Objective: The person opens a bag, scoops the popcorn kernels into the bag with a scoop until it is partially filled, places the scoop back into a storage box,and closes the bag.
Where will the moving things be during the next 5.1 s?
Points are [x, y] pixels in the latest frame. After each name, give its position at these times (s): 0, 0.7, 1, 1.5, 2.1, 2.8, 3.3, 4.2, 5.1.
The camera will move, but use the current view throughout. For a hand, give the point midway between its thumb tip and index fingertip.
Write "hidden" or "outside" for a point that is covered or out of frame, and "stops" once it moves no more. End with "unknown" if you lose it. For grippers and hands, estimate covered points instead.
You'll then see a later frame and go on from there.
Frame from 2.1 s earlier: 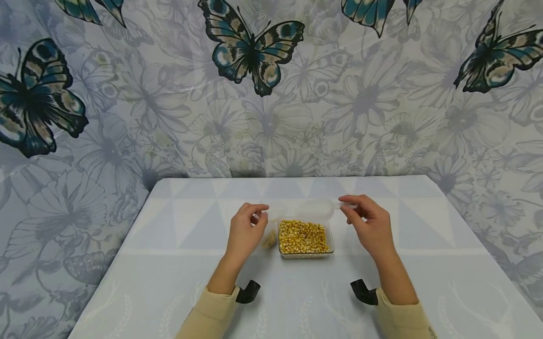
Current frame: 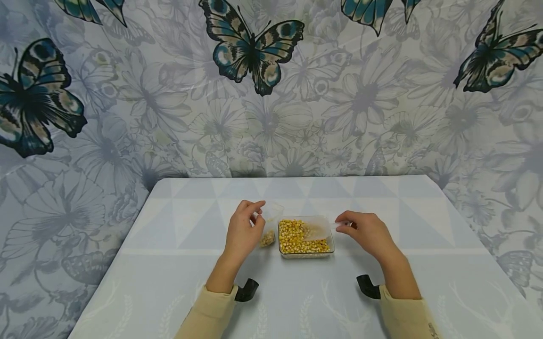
translucent plastic scoop: [319, 229] [318, 230] [318, 230] [317, 230] [317, 228] [318, 223] [318, 217] [312, 213] [307, 213]
left hand: [262, 210] [263, 210] [264, 210] [264, 211] [265, 211] [266, 212] [268, 212] [276, 215] [276, 215]
right hand: [338, 228] [335, 228] [335, 228] [337, 227] [340, 224] [344, 219] [346, 214] [339, 213] [334, 212]

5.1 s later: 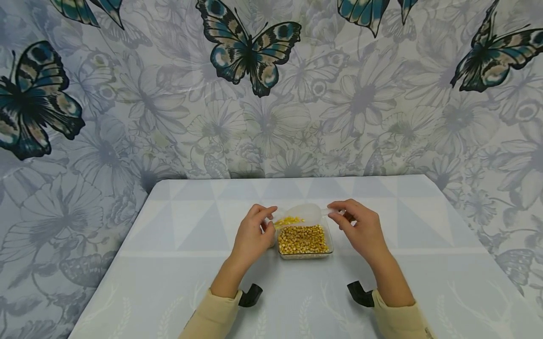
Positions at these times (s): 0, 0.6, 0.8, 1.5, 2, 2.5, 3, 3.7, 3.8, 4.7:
translucent plastic scoop: [305, 215] [303, 214] [303, 214] [305, 217] [313, 223] [323, 227] [324, 228] [322, 228] [322, 228] [318, 231]
right hand: [331, 213] [329, 212] [328, 211] [331, 213] [335, 215] [342, 219] [343, 221] [344, 223] [344, 224] [338, 229]

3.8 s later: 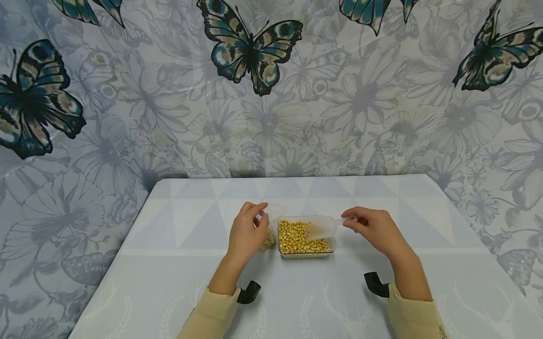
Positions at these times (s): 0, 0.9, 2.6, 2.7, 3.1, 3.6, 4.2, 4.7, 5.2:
right hand: [345, 223] [339, 228] [333, 230] [334, 230] [335, 229] [338, 227] [339, 225] [340, 223] [343, 216]

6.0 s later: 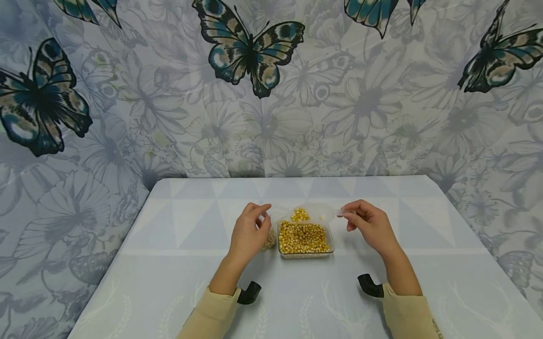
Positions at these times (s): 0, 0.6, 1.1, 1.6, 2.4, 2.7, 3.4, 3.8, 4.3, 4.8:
translucent plastic scoop: [314, 214] [309, 217] [304, 217] [303, 220] [305, 220] [305, 219] [308, 219] [319, 217] [317, 225] [322, 232]
left hand: [269, 212] [270, 219] [270, 219] [269, 221] [270, 221] [269, 220] [267, 220] [263, 218] [266, 223] [264, 219]
right hand: [345, 214] [339, 220] [333, 220] [333, 220] [336, 220] [335, 219] [339, 218] [350, 215] [346, 219] [346, 225]

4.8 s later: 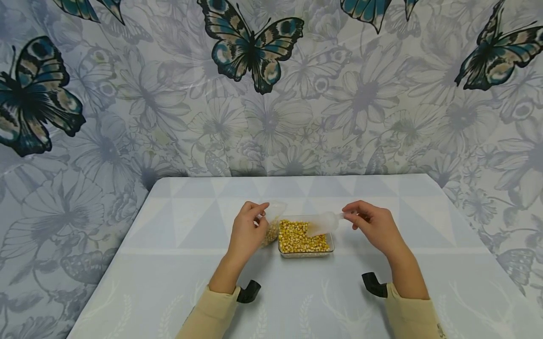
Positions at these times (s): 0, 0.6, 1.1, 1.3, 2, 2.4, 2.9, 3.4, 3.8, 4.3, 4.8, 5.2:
right hand: [346, 215] [344, 219] [339, 222] [340, 223] stops

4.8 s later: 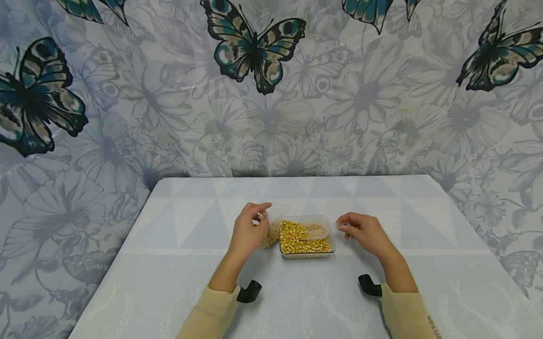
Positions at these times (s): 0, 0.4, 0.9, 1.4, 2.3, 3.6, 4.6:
translucent plastic scoop: [318, 230] [317, 230] [318, 230] [317, 228] [318, 222] [312, 212] [307, 213]
right hand: [339, 228] [340, 228] [339, 228] [341, 226] [344, 221] [341, 214] [334, 214]

